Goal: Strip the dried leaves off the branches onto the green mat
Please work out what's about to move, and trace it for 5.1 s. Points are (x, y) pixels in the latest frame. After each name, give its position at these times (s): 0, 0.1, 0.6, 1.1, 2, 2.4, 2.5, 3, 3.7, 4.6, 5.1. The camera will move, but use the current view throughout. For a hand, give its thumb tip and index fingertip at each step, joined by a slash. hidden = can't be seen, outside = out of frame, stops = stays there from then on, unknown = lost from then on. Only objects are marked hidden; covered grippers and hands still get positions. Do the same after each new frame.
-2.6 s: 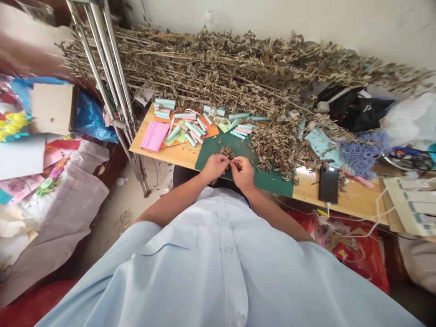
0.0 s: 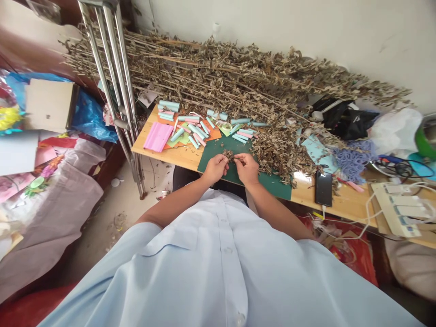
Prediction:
small dried leafy sprig: (230, 158) (231, 158) (233, 162) (234, 165) (233, 166) hidden hidden hidden hidden hidden hidden
small dried leafy sprig: hidden hidden hidden hidden hidden hidden hidden (272, 136) (283, 146) (253, 167) (260, 166)
left hand: (227, 160)/(228, 164) (227, 159)/(228, 163) (230, 161)/(228, 166) (233, 167)/(229, 168) (234, 165)/(228, 168) (235, 166)/(229, 169) (235, 166)/(229, 168) (234, 166)/(229, 169) (235, 167)/(230, 169) (244, 174)/(250, 167) (247, 176)/(250, 173)
right hand: (236, 159)/(237, 156) (237, 160)/(237, 158) (239, 167)/(238, 166) (237, 168)/(234, 167) (239, 171)/(235, 171) (253, 156)/(248, 152) (263, 145)/(260, 139) (275, 135)/(273, 133) (289, 145)/(288, 141) (258, 171)/(254, 169) (273, 168)/(274, 166)

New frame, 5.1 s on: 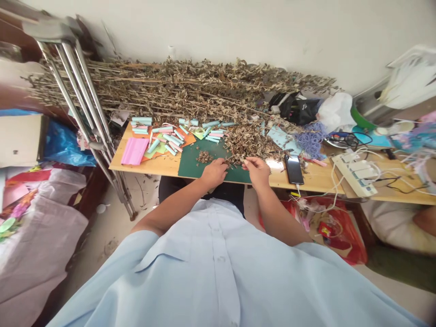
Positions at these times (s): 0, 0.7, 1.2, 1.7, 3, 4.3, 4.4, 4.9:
small dried leafy sprig: (235, 162) (216, 168) (214, 165) (216, 166) stops
left hand: (226, 173)/(228, 169) (215, 166)/(216, 169) (214, 169)/(214, 174) (217, 170)/(214, 176) (218, 166)/(218, 168) (217, 168)/(217, 168) (216, 168)/(216, 166) (216, 165)/(215, 165)
right hand: (245, 160)/(246, 159) (218, 170)/(219, 168) (214, 165)/(213, 168) (218, 164)/(218, 170) (218, 162)/(217, 164) (226, 159)/(223, 161) (225, 160)/(222, 160) (223, 162)/(221, 160)

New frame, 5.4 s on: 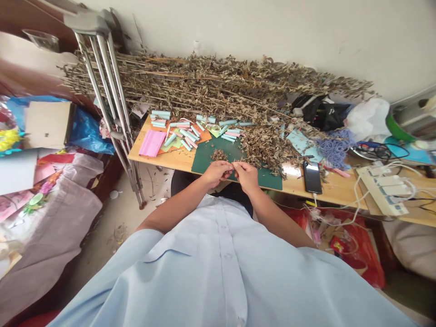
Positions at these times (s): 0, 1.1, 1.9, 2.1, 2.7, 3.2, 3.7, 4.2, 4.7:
small dried leafy sprig: (232, 164) (227, 168) (227, 161) (228, 162) (226, 162) (227, 162) (225, 167) stops
left hand: (235, 168)/(232, 170) (227, 164)/(227, 164) (230, 166)/(227, 166) (229, 165)/(227, 165) (229, 164)/(227, 165) (230, 166)/(227, 167) (226, 163)/(226, 163) (223, 168)/(227, 163) (223, 163)/(227, 163)
right hand: (234, 163)/(231, 165) (232, 173)/(229, 173) (230, 164)/(228, 155) (231, 164)/(230, 156) (229, 164)/(226, 156) (230, 164)/(227, 156) (230, 170)/(228, 167) (228, 168)/(225, 165) (228, 165)/(226, 165)

